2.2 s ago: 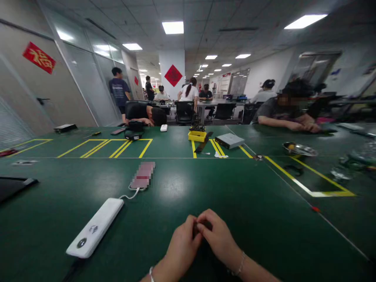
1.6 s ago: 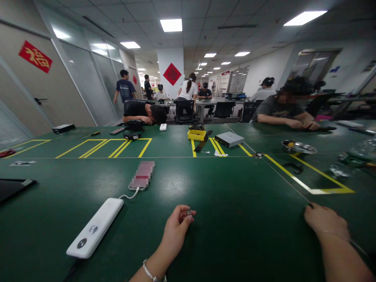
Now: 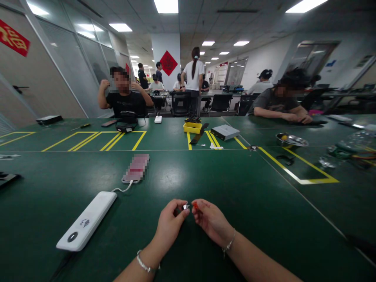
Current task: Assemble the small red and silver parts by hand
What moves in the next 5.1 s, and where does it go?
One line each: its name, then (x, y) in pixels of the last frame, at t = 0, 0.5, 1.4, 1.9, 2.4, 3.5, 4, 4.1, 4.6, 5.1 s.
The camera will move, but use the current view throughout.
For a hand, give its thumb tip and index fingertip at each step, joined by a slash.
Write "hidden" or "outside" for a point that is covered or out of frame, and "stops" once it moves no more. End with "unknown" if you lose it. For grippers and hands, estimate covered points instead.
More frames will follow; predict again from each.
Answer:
small red plastic part: (194, 205) (188, 206) (189, 206) (241, 185) hidden (322, 209) stops
small silver and dark red part: (186, 207) (186, 208) (186, 209) hidden hidden (329, 214) hidden hidden hidden hidden
left hand: (188, 210)/(188, 206) (187, 211)/(188, 209) (188, 211)/(187, 210) (174, 207)/(176, 199) (176, 209)/(179, 204) (186, 219)/(190, 205) stops
right hand: (198, 201)/(194, 205) (191, 202)/(189, 207) (192, 206)/(185, 206) (243, 181)/(240, 180) (312, 209)/(314, 207) (277, 189)/(281, 181) (315, 208)/(315, 211) (314, 205)/(315, 211) (312, 206)/(315, 203) (311, 202)/(310, 198)

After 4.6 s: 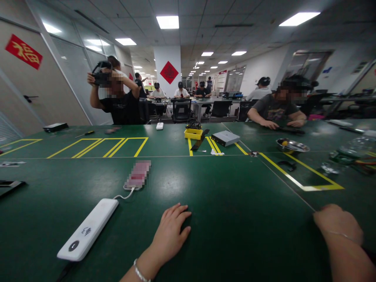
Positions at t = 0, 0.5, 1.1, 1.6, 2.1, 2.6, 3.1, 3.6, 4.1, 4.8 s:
small red plastic part: (326, 217) (326, 217) (326, 217) (291, 216) (250, 214) (207, 213) (211, 213) (212, 214) (201, 216) (198, 217)
small silver and dark red part: hidden hidden (194, 224) (185, 216) (187, 217) (188, 217) (187, 214) (189, 220) (195, 220) (195, 222)
right hand: (318, 214)/(321, 211) (316, 210)/(315, 205) (199, 220)/(197, 218) (299, 207)/(299, 202) (283, 198)/(281, 194) (206, 211)/(206, 211) (208, 212)/(207, 211) (209, 206)/(211, 212) (199, 214)/(198, 212) (197, 216)/(189, 216)

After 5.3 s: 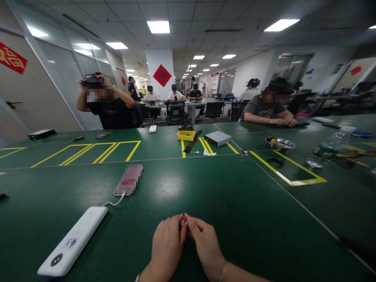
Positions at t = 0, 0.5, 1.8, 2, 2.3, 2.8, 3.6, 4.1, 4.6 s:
small red plastic part: (185, 218) (184, 217) hidden hidden (304, 204) (304, 204) hidden hidden hidden
small silver and dark red part: (183, 222) (181, 222) hidden hidden (307, 208) (307, 208) hidden hidden hidden
left hand: (183, 223)/(183, 220) (184, 224)/(183, 219) (174, 222)/(177, 213) (174, 224)/(178, 213) (178, 225)/(181, 208) (181, 228)/(184, 211) unknown
right hand: (188, 219)/(181, 218) (190, 219)/(181, 218) (295, 202)/(298, 199) (282, 192)/(287, 187) (213, 204)/(206, 196) (258, 190)/(260, 182) (303, 209)/(306, 206) unknown

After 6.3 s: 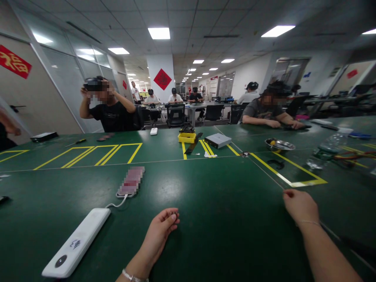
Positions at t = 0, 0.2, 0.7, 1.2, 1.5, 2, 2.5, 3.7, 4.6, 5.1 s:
small red plastic part: hidden hidden (192, 217) (191, 218) (189, 217) (187, 218) (191, 213) (305, 207) stops
small silver and dark red part: (177, 215) (178, 216) (182, 215) (185, 220) (184, 220) (184, 222) (191, 217) (303, 205) hidden hidden
left hand: (177, 215)/(177, 211) (179, 216)/(180, 213) (182, 217)/(184, 211) (185, 224)/(186, 220) (186, 223)/(187, 219) (183, 225)/(186, 222) (186, 227)/(187, 215) (176, 222)/(178, 212) (183, 232)/(186, 215) (183, 232)/(186, 215)
right hand: (284, 194)/(281, 194) (237, 195)/(234, 192) (195, 219)/(193, 218) (191, 217)/(189, 213) (189, 219)/(186, 213) (192, 222)/(184, 215) (195, 210)/(191, 207) (265, 187)/(264, 180) (296, 202)/(306, 201) (308, 209)/(321, 215)

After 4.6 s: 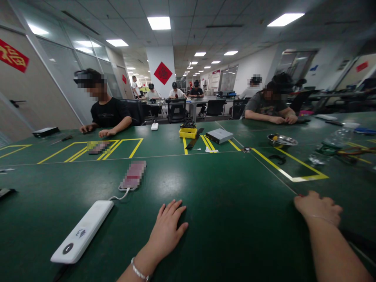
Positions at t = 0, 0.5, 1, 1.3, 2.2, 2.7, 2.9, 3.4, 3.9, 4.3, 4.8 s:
small red plastic part: (306, 200) (306, 200) (306, 200) (306, 200) (306, 200) hidden hidden hidden (198, 210) (195, 214) (192, 216)
left hand: (184, 224)/(187, 208) (184, 224)/(187, 208) (184, 224)/(187, 208) (184, 224)/(187, 208) (194, 215)/(193, 216) (182, 206)/(180, 211) (180, 206)/(180, 210) (182, 209)/(185, 206) (189, 219)/(184, 213) (188, 221)/(190, 218) (189, 221)/(190, 220)
right hand: (296, 196)/(306, 196) (308, 204)/(321, 209) (307, 197)/(321, 205) (307, 199)/(324, 205) (191, 222)/(189, 213) (302, 198)/(303, 191) (311, 208)/(308, 205) (230, 189)/(227, 188) (199, 205)/(198, 211) (196, 206)/(196, 212) (193, 211)/(192, 218)

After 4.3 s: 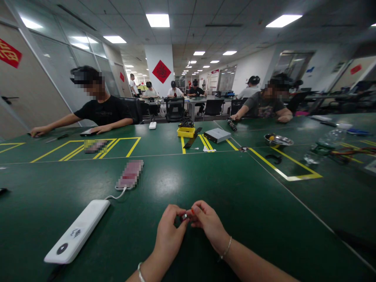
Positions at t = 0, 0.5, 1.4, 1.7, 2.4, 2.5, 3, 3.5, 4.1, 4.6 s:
small red plastic part: (192, 213) (189, 215) (187, 214) (186, 213) (186, 212) (187, 211) hidden hidden (310, 199) hidden
small silver and dark red part: (185, 216) (185, 219) (185, 218) (183, 216) (185, 215) (185, 215) hidden hidden (313, 202) hidden
left hand: (185, 220)/(186, 216) (186, 220)/(186, 219) (186, 218)/(186, 218) (185, 218)/(184, 217) (183, 218)/(184, 217) (184, 219)/(185, 212) (177, 214)/(175, 202) (177, 215)/(176, 201) (182, 222)/(186, 208) (181, 222)/(185, 209)
right hand: (193, 205)/(193, 211) (190, 210)/(189, 217) (194, 210)/(185, 217) (193, 212)/(183, 215) (185, 218)/(182, 218) (188, 211)/(188, 211) (299, 193)/(295, 193) (299, 188)/(295, 181) (207, 203)/(201, 194) (303, 202)/(308, 198)

